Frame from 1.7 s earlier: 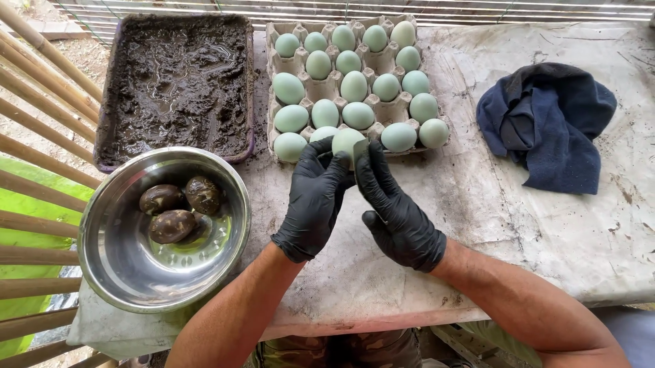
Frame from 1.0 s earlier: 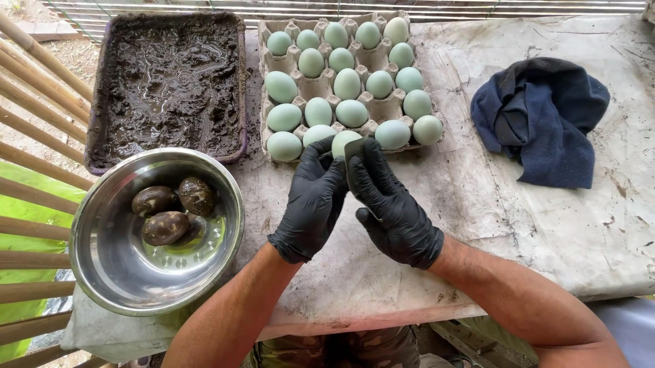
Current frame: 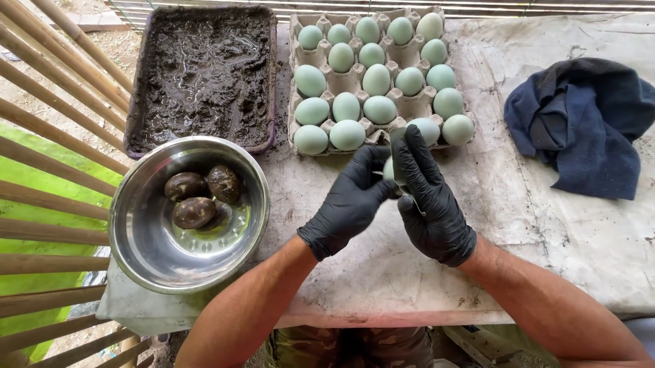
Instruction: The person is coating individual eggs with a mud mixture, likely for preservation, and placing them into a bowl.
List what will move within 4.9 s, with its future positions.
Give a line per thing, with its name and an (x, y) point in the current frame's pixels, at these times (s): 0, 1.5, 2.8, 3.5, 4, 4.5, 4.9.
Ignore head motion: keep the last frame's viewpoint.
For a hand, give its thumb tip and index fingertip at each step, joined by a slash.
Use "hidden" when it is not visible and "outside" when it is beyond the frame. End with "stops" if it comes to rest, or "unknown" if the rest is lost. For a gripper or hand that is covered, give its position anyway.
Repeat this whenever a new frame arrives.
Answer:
pale green egg: (394, 170) (380, 156) (375, 150) (398, 185) (367, 143) (394, 168) (365, 147)
small gray sandpaper piece: (398, 155) (389, 155) (386, 158) (394, 169) (376, 162) (397, 156) (379, 158)
left hand: (407, 180)/(401, 154) (382, 158)/(379, 140) (379, 154)/(376, 134) (412, 182)/(408, 152) (369, 143)/(371, 132) (409, 178)/(406, 151) (365, 147)/(363, 133)
right hand: (398, 195)/(391, 145) (383, 198)/(378, 152) (384, 200)/(381, 153) (402, 194)/(385, 149) (379, 205)/(371, 160) (400, 192)/(390, 145) (380, 197)/(373, 155)

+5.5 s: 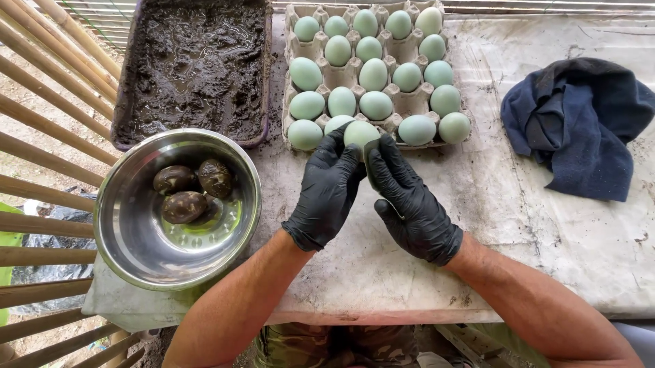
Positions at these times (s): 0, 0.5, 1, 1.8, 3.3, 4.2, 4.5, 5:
pale green egg: (361, 138) (375, 151) (395, 185) (391, 174) (393, 169) (364, 138) (398, 176) (384, 165)
small gray sandpaper piece: (370, 156) (384, 149) (390, 162) (387, 154) (394, 151) (378, 148) (391, 154) (385, 156)
left hand: (361, 142)/(361, 126) (390, 160)/(387, 136) (409, 187)/(409, 162) (406, 182)/(403, 153) (410, 186)/(404, 153) (382, 147)/(376, 128) (404, 176)/(402, 147) (396, 166)/(394, 140)
right hand: (375, 195)/(368, 151) (389, 186)/(378, 141) (399, 188)/(383, 144) (394, 186)/(383, 141) (405, 194)/(389, 143) (380, 193)/(377, 142) (398, 185)/(389, 137) (388, 192)/(377, 142)

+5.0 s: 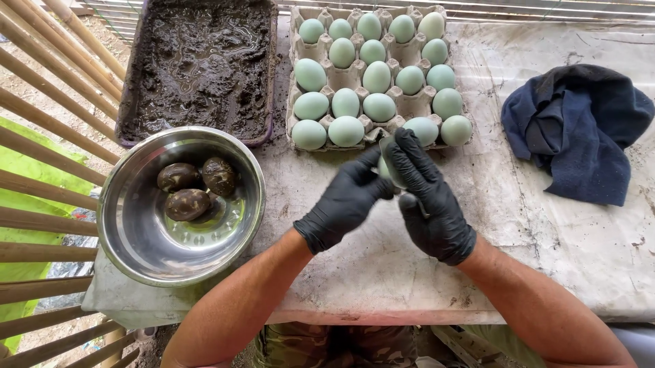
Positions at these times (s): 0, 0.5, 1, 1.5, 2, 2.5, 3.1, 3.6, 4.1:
pale green egg: (388, 168) (391, 176) (369, 140) (373, 147) (405, 177) (387, 161) (403, 178) (388, 165) (377, 153)
small gray sandpaper piece: (390, 158) (388, 160) (386, 159) (387, 155) (399, 152) (393, 146) (398, 145) (399, 147) (389, 148)
left hand: (400, 168)/(398, 143) (403, 176)/(399, 152) (377, 147)/(369, 126) (380, 157)/(372, 132) (411, 182)/(406, 162) (397, 165)/(390, 142) (410, 184)/(406, 160) (393, 174)/(391, 151) (388, 166)/(386, 137)
right hand: (392, 194)/(382, 144) (392, 191)/(380, 145) (384, 199)/(386, 145) (383, 186)/(385, 141) (403, 177)/(395, 133) (394, 185)/(387, 142) (401, 182)/(394, 135) (396, 184)/(390, 137) (393, 188)/(385, 144)

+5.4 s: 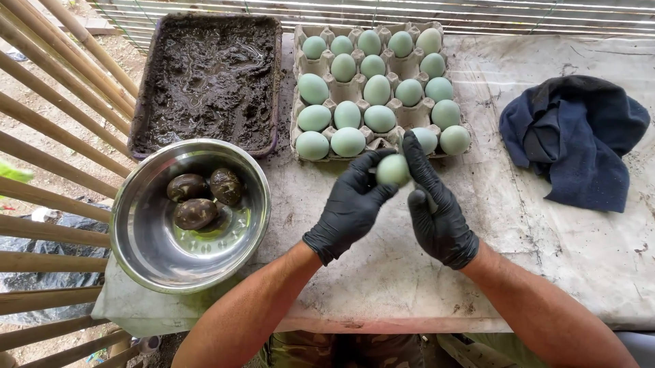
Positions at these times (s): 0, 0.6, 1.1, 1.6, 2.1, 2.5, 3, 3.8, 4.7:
pale green egg: (393, 171) (387, 163) (381, 162) (379, 157) (376, 155) (404, 192) (388, 170) (398, 188) (398, 185)
small gray sandpaper piece: (410, 167) (413, 160) (389, 163) (388, 169) (382, 165) (396, 176) (402, 170) (390, 170) (394, 163)
left hand: (403, 186)/(396, 152) (382, 162)/(388, 150) (385, 166)/(383, 147) (382, 163)/(379, 144) (379, 159)/(377, 148) (421, 204)/(414, 170) (393, 173)/(383, 155) (413, 196)/(407, 172) (414, 195)/(405, 170)
right hand: (405, 187)/(395, 147) (426, 159)/(408, 138) (390, 204)/(384, 157) (386, 206)/(381, 158) (390, 204)/(379, 158) (406, 197)/(390, 152) (390, 201)/(388, 152) (398, 191)/(386, 151) (400, 189)/(386, 149)

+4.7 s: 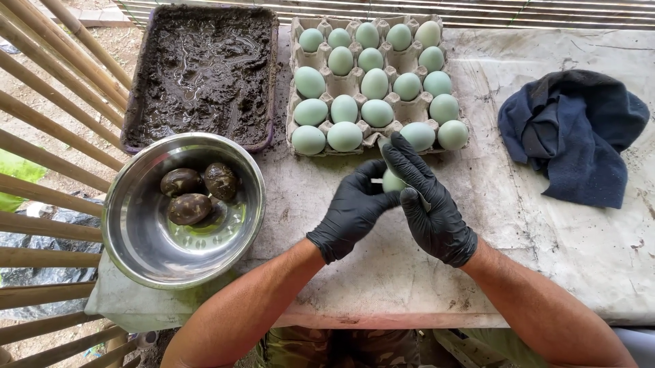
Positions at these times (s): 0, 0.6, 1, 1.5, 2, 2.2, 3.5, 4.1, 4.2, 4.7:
pale green egg: (395, 181) (398, 183) (393, 178) (379, 158) (375, 152) (380, 157) (385, 162) (362, 147) (364, 150) (396, 183)
small gray sandpaper piece: (390, 158) (388, 162) (390, 157) (386, 154) (398, 154) (395, 158) (402, 161) (377, 164) (379, 166) (393, 158)
left hand: (411, 191)/(402, 165) (410, 189)/(409, 163) (391, 176)/(395, 160) (394, 169)/(390, 147) (382, 161)/(371, 140) (387, 167)/(372, 142) (391, 173)/(383, 142) (363, 150)/(362, 135) (358, 148)/(360, 135) (396, 177)/(396, 162)
right hand: (396, 185)/(382, 143) (400, 192)/(383, 150) (394, 191)/(383, 146) (395, 191)/(382, 147) (415, 175)/(407, 135) (388, 192)/(383, 154) (407, 176)/(399, 139) (382, 191)/(374, 156) (380, 193)/(373, 151) (409, 171)/(388, 150)

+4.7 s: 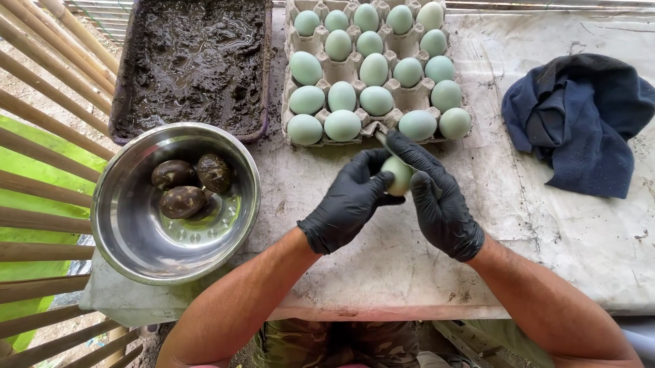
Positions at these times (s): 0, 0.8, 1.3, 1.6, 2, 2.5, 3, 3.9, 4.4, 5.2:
pale green egg: (396, 175) (376, 145) (399, 173) (397, 182) (384, 155) (384, 153) (393, 160) (399, 175) (401, 181) (382, 164)
small gray sandpaper piece: (393, 149) (393, 150) (402, 148) (390, 158) (402, 150) (402, 148) (408, 146) (395, 153) (392, 150) (401, 158)
left hand: (396, 168)/(395, 153) (390, 165)/(375, 133) (412, 194)/(397, 156) (413, 195)/(396, 154) (403, 174)/(379, 143) (405, 177)/(380, 142) (404, 175)/(391, 144) (391, 167)/(402, 151) (404, 178)/(404, 153) (408, 184)/(397, 144)
right hand: (409, 163)/(387, 141) (395, 196)/(383, 140) (404, 178)/(387, 135) (402, 180)/(382, 134) (406, 161)/(395, 130) (415, 152)/(392, 134) (416, 156)/(399, 130) (404, 186)/(389, 135) (405, 178)/(389, 132) (410, 169)/(394, 133)

